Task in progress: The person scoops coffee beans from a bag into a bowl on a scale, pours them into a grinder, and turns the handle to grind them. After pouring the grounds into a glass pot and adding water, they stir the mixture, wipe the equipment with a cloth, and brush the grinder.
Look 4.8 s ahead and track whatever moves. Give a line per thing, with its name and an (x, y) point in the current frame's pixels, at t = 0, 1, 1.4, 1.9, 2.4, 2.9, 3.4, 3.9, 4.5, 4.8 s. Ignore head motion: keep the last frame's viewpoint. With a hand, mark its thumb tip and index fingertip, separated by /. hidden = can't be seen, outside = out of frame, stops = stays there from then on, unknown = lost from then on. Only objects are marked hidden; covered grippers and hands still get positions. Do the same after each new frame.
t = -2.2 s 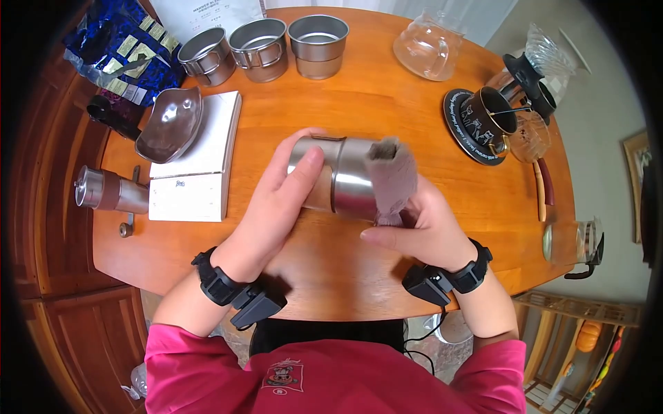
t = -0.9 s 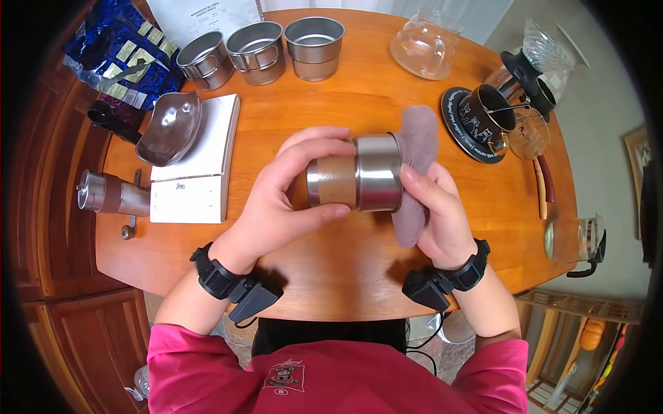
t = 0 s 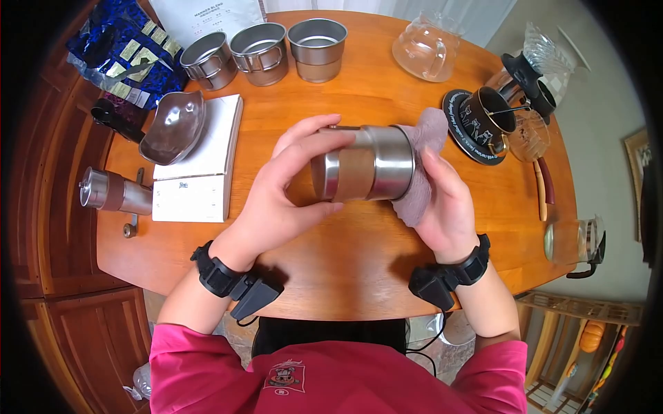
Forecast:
steel cup with brown leather band: (364, 164) (374, 181) (372, 193) (379, 182) (371, 182) (373, 185) (379, 193) (366, 191) (358, 190) (360, 197)
mauve and grey cloth: (423, 168) (420, 203) (430, 177) (406, 236) (424, 181) (412, 224) (425, 249) (427, 217) (427, 181) (416, 190)
left hand: (336, 201)/(344, 131) (343, 199)/(350, 131) (325, 171)/(347, 176) (339, 186)/(345, 144) (331, 179)/(341, 144) (345, 221)/(365, 165) (353, 231)/(358, 151) (334, 172)/(338, 156) (355, 231)/(350, 151) (349, 240)/(361, 158)
right hand: (428, 149)/(397, 139) (405, 215)/(372, 155) (375, 256)/(356, 177) (395, 208)/(369, 167) (375, 212)/(362, 170) (412, 162)/(378, 156) (396, 229)/(366, 175) (361, 257)/(349, 184) (388, 209)/(391, 167) (412, 193)/(398, 168)

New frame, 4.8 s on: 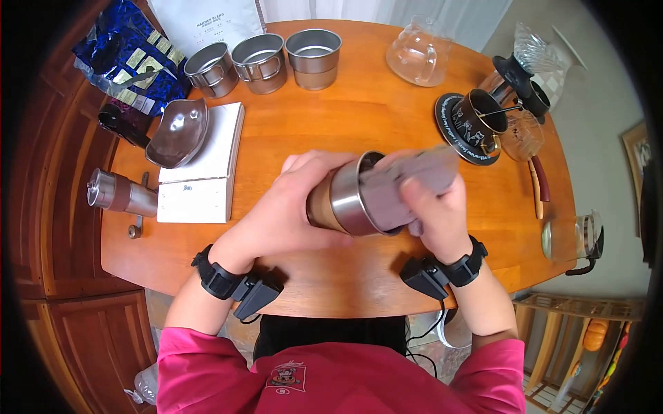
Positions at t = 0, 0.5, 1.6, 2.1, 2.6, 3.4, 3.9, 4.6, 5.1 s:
steel cup with brown leather band: (352, 195) (342, 152) (373, 54) stops
mauve and grey cloth: (404, 186) (441, 142) (428, 152) (425, 154) (431, 153) (420, 158) (420, 158) (447, 157) (392, 168)
clear glass coffee server: (418, 54) (418, 54) (418, 54) (418, 54) (440, 56) (411, 118) (397, 128) (349, 124) (343, 122)
left hand: (344, 237)/(354, 160) (344, 194)/(325, 130) (391, 79)/(350, 64) (430, 68)/(411, 66) (446, 49)/(446, 60) (368, 130)/(374, 162) (331, 167)/(343, 193) (322, 185)/(312, 183) (327, 191)/(307, 192)
right hand: (400, 189)/(387, 167) (489, 133)/(464, 112) (454, 132)/(440, 121) (450, 134)/(436, 124) (453, 131)/(439, 121) (448, 131)/(425, 122) (439, 127)/(419, 119) (453, 159)/(459, 123) (364, 201)/(369, 182)

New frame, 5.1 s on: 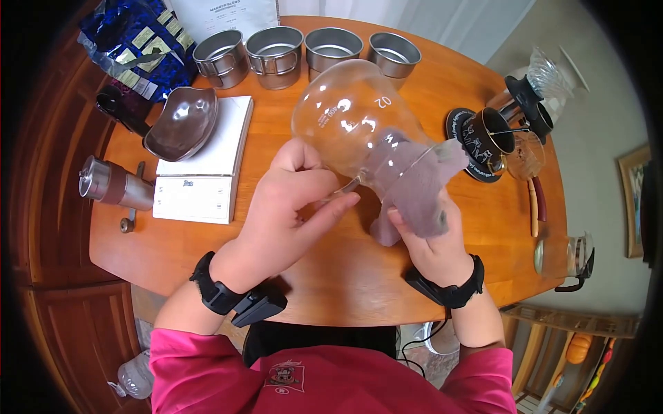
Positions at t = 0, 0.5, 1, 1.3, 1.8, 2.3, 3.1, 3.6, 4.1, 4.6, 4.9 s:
mauve and grey cloth: (414, 184) (408, 194) (417, 197) (410, 183) (425, 205) (405, 215) (460, 241) (562, 219) (414, 191) (500, 150) (445, 224)
clear glass coffee server: (363, 129) (365, 132) (368, 132) (368, 130) (362, 123) (364, 138) (396, 228) (392, 179) (351, 237) (463, 312) (496, 335)
left hand: (348, 202)/(327, 203) (350, 213)/(325, 216) (352, 213)/(333, 215) (351, 212)/(335, 207) (352, 207)/(335, 203) (342, 193)/(325, 194) (362, 210)/(353, 223) (315, 132)/(296, 192) (335, 170)/(350, 211) (331, 237)/(287, 327) (359, 248)/(307, 336)
right hand: (384, 216)/(390, 196) (433, 187)/(401, 158) (433, 179)/(406, 153) (388, 232)/(393, 179) (459, 163)/(411, 152) (411, 233)/(406, 205) (472, 236)/(466, 221) (592, 227)/(595, 186) (401, 264)/(392, 235) (552, 207)/(534, 160) (516, 215)/(453, 182)

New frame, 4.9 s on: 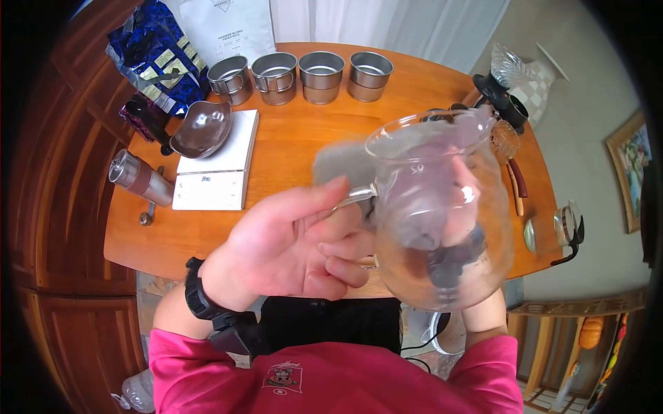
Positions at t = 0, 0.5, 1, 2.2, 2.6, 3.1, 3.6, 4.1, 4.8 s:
mauve and grey cloth: (409, 178) (389, 207) (417, 183) (451, 200) (461, 217) (471, 236) (479, 253) stops
clear glass coffee server: (439, 209) (441, 184) (428, 183) (455, 49) (436, 63) (425, 73) stops
left hand: (336, 175)/(303, 236) (365, 186)/(360, 226) (374, 229)/(375, 234) (447, 46)/(451, 58) (439, 61)/(446, 71) (430, 72)/(437, 84) (430, 73)/(437, 82) (430, 75)/(432, 82) (493, 89)/(470, 85)
right hand: (463, 160)/(412, 149) (430, 176)/(398, 166) (474, 168)/(447, 149) (482, 182)/(459, 167) unknown

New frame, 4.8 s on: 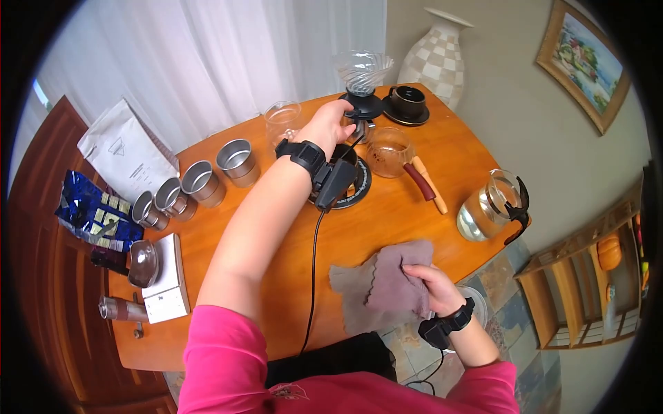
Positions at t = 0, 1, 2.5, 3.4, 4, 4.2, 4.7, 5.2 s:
mauve and grey cloth: (388, 285) (389, 281) (327, 296) (178, 287) (178, 280) (162, 268) (127, 242) (180, 304)
ribbed glass dripper with black base on a small server: (362, 91) (356, 88) (243, 237) (195, 280) (232, 306) (230, 305) (226, 278) (216, 264)
left hand: (352, 106)/(335, 112) (347, 107)/(352, 109) (221, 276)/(225, 262) (216, 296)/(223, 277) (219, 303)/(227, 282) (217, 303)/(225, 282) (213, 303)/(221, 281) (217, 302)/(223, 290)
right hand: (408, 267)/(393, 259) (411, 266)/(395, 256) (324, 282)/(312, 255) (208, 322)/(177, 307) (169, 286)/(181, 281) (162, 285)/(161, 265) (129, 241)/(122, 229) (209, 306)/(195, 302)

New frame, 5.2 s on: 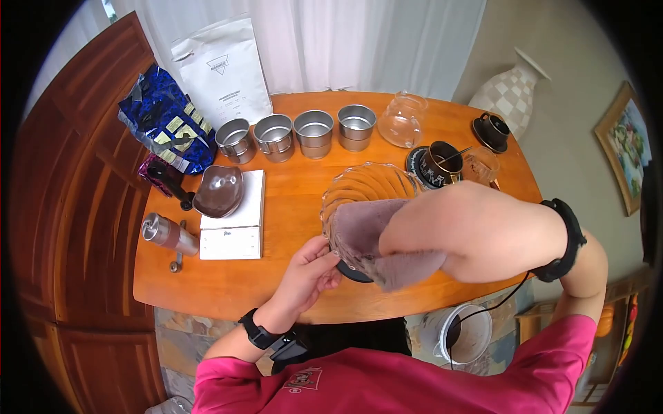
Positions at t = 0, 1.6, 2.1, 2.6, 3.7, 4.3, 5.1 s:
mauve and grey cloth: (378, 240) (425, 276) (344, 241) (454, 282) (433, 210) (396, 278) (369, 197)
ribbed glass dripper with black base on a small server: (365, 212) (391, 211) (392, 209) (396, 216) (403, 216) (407, 212) (397, 215)
left hand: (336, 252)/(342, 240) (369, 256)/(362, 236) (372, 259)/(370, 241) (369, 256)/(368, 240) (379, 257)/(373, 240) (381, 259)/(377, 239) (369, 256)/(371, 244)
right hand: (433, 243)/(411, 239) (387, 295)/(386, 273) (338, 260)/(331, 245) (473, 281)/(467, 247) (428, 222)/(423, 201) (397, 298)/(395, 279) (392, 197)/(380, 172)

